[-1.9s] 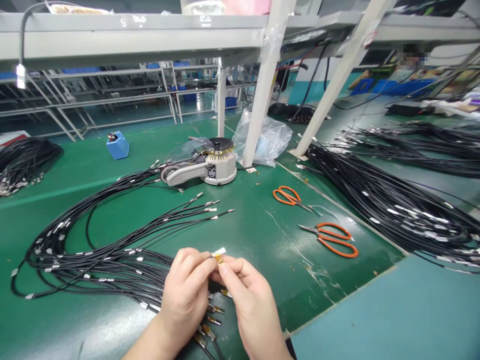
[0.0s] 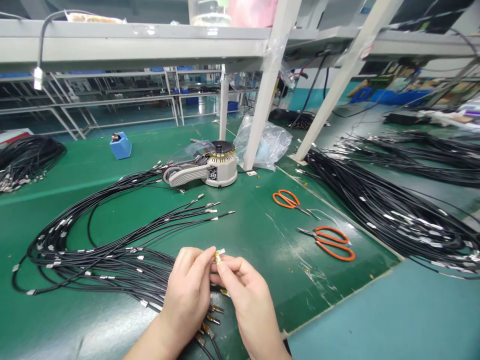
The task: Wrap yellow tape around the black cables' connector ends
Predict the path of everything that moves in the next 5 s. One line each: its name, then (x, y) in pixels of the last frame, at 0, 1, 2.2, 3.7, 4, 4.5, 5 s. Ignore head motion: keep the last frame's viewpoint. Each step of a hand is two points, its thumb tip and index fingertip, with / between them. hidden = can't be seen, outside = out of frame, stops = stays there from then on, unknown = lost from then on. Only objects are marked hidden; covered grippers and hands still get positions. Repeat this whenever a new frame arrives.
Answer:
black cable with metal connector: (220, 252) (215, 249) (202, 275) hidden hidden hidden hidden
piece of yellow tape: (217, 258) (212, 253) (204, 275) hidden hidden hidden hidden
left hand: (207, 262)/(218, 251) (211, 254)/(208, 272) (204, 274)/(198, 292) (227, 207)/(232, 212) unknown
right hand: (218, 261)/(215, 268) (216, 257)/(214, 266) (204, 270)/(203, 273) (253, 181)/(252, 185) (237, 149)/(236, 152) (238, 138)/(238, 141) (249, 128)/(247, 130)

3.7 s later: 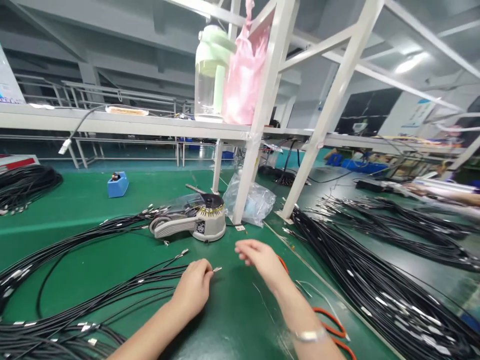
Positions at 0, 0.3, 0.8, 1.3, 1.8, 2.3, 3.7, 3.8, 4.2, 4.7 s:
black cable with metal connector: (215, 270) hidden hidden hidden outside outside outside outside stops
piece of yellow tape: hidden hidden hidden (226, 216) outside outside outside outside outside outside
right hand: (237, 244)/(235, 248) (225, 205)/(225, 207) (226, 197)/(226, 197) (234, 194)/(233, 194) outside outside outside outside outside outside

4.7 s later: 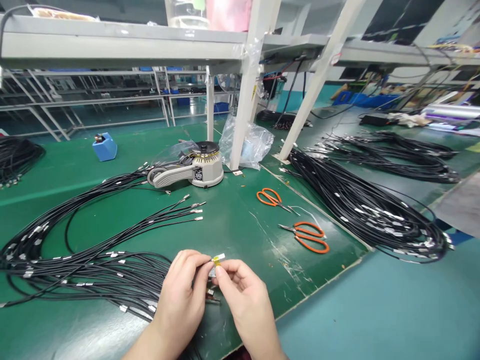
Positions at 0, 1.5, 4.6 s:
left hand: (208, 264)/(214, 264) (210, 260)/(206, 275) (194, 244)/(199, 237)
right hand: (213, 264)/(214, 269) (212, 261)/(209, 268) (220, 144)/(218, 147)

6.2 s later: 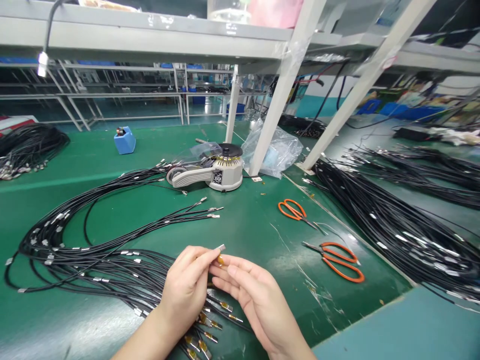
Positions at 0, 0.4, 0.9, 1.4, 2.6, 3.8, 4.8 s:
black cable with metal connector: (219, 249) (221, 248) (221, 250) (219, 253) (218, 253) (226, 272) hidden
piece of yellow tape: (221, 260) (219, 251) (220, 257) (217, 257) (214, 255) (225, 272) hidden
left hand: (205, 261)/(223, 252) (209, 255)/(216, 249) (209, 257)/(217, 254) (210, 254)/(214, 263) (215, 254)/(210, 267) (218, 271)/(221, 282) (212, 213)/(215, 221)
right hand: (226, 263)/(218, 256) (241, 264)/(230, 253) (220, 259)/(218, 267) (218, 264)/(217, 272) (217, 258)/(215, 268) (233, 274)/(231, 278) (255, 212)/(254, 219)

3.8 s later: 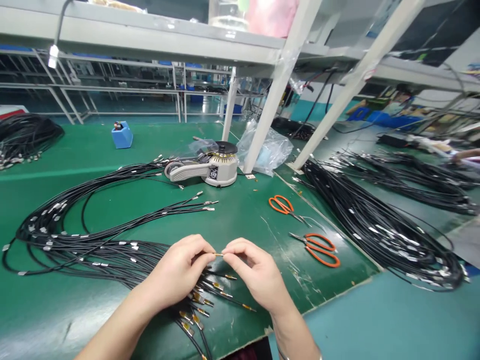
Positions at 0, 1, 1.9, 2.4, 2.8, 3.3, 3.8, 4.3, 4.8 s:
black cable with metal connector: hidden (212, 203) (202, 226) (207, 231) (207, 230) (206, 229) (206, 229) (207, 233) (207, 236)
piece of yellow tape: hidden hidden (230, 195) (207, 237) (206, 236) (206, 236) (204, 231) (205, 237) (205, 239)
left hand: (213, 253)/(215, 263) (208, 206)/(210, 213) (194, 230)/(203, 224) (196, 238)/(206, 240) (195, 238)/(209, 240) (195, 238)/(209, 232) (196, 235)/(202, 232) (198, 236)/(204, 236) (199, 237)/(203, 245)
right hand: (226, 255)/(223, 259) (247, 203)/(247, 209) (229, 192)/(228, 196) (208, 237)/(203, 235) (207, 237)/(201, 236) (207, 235)/(201, 234) (218, 236)/(214, 231) (205, 240)/(203, 245) (207, 242)/(204, 247)

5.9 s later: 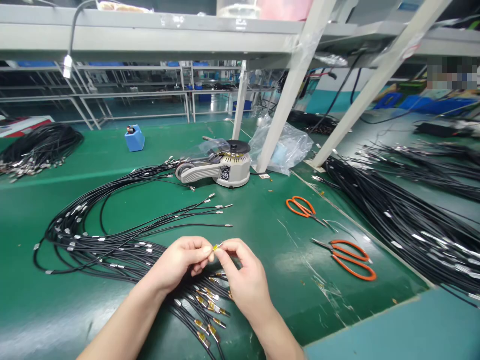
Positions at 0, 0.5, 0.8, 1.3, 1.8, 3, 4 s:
black cable with metal connector: (218, 246) (227, 260) (230, 265) (237, 271) hidden hidden hidden
black cable with metal connector: (227, 225) (227, 225) (227, 225) (227, 225) (230, 227) (232, 239) (236, 246)
piece of yellow tape: (215, 248) (223, 262) (228, 266) hidden hidden hidden hidden
piece of yellow tape: hidden hidden hidden hidden hidden (238, 255) (251, 252)
left hand: (217, 248)/(212, 262) (223, 260)/(218, 271) (226, 265)/(231, 271) (236, 269)/(236, 284) (222, 229)/(227, 229) (224, 246)/(233, 240) (221, 251)/(238, 242)
right hand: (218, 249)/(218, 255) (233, 256)/(229, 252) (236, 260)/(235, 268) (238, 269)/(241, 280) (252, 267)/(246, 270) (242, 257)/(233, 254) (248, 257)/(243, 251)

